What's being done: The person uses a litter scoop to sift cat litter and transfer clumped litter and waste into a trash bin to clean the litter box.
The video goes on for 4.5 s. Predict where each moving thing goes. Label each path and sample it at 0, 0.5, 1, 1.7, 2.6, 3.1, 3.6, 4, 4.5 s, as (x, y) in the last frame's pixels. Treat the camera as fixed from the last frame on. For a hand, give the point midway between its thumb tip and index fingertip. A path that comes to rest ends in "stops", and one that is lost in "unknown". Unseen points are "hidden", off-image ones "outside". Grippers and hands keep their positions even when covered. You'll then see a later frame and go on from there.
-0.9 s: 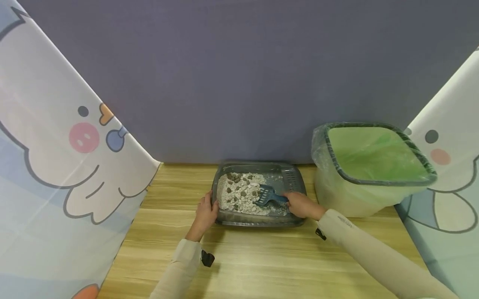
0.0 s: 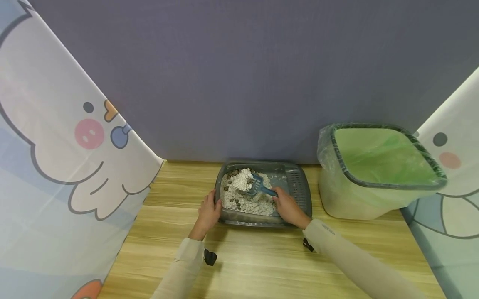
blue slotted litter scoop: (254, 185) (253, 179) (255, 175) (262, 169) (260, 171) (262, 170) (265, 167) (264, 167) (263, 172)
right hand: (272, 196) (272, 194) (276, 191) (285, 183) (284, 184) (285, 182) (289, 179) stops

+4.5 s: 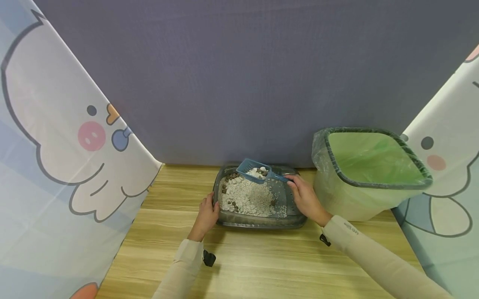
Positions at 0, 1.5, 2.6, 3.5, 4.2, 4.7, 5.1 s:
blue slotted litter scoop: (260, 173) (273, 158) (395, 146) (391, 138) (325, 165) (311, 198) (295, 199)
right hand: (287, 181) (304, 166) (447, 160) (435, 157) (366, 180) (329, 202) (310, 201)

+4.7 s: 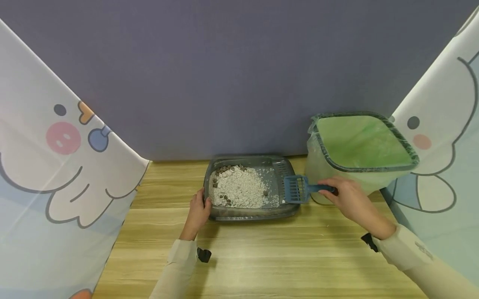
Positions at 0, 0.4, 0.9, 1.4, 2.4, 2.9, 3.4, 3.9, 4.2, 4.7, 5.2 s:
blue slotted litter scoop: (302, 189) (287, 190) (264, 197) (242, 200) (240, 177) (242, 173) (242, 175) (244, 175) (244, 177) (243, 183) (244, 188)
right hand: (321, 191) (302, 191) (280, 195) (252, 204) (259, 192) (263, 190) (263, 190) (264, 190) (262, 191) (258, 192) (259, 193)

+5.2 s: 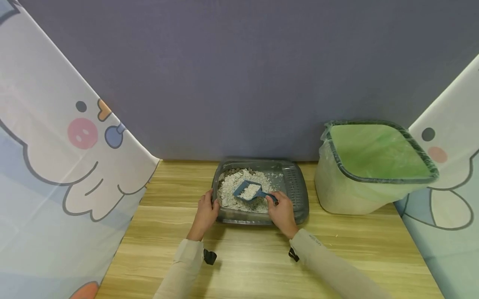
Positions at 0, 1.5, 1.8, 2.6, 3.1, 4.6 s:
blue slotted litter scoop: (253, 192) (270, 186) (266, 180) (256, 179) (264, 175) (274, 157)
right hand: (267, 198) (286, 190) (290, 188) (282, 194) (289, 187) (306, 169)

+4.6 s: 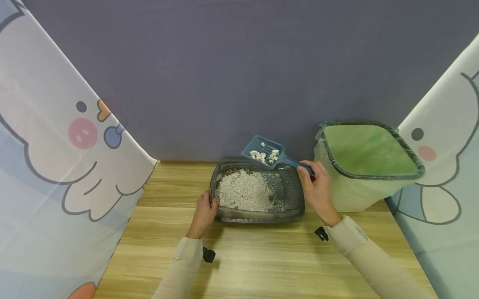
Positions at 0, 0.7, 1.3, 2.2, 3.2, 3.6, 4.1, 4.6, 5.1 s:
blue slotted litter scoop: (272, 155) (373, 130) (390, 129) (264, 175) (239, 176) (240, 174) (251, 172) (257, 163) (258, 159)
right hand: (302, 166) (409, 142) (426, 149) (277, 173) (250, 177) (257, 175) (274, 177) (281, 173) (282, 171)

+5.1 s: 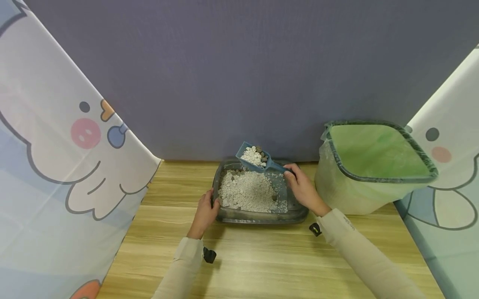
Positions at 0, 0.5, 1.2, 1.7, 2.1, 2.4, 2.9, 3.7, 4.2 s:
blue slotted litter scoop: (260, 159) (260, 160) (268, 159) (264, 163) (262, 166) (270, 163) (271, 163) (286, 146) (374, 130)
right hand: (285, 172) (289, 169) (293, 168) (293, 169) (290, 171) (295, 169) (296, 169) (322, 155) (424, 146)

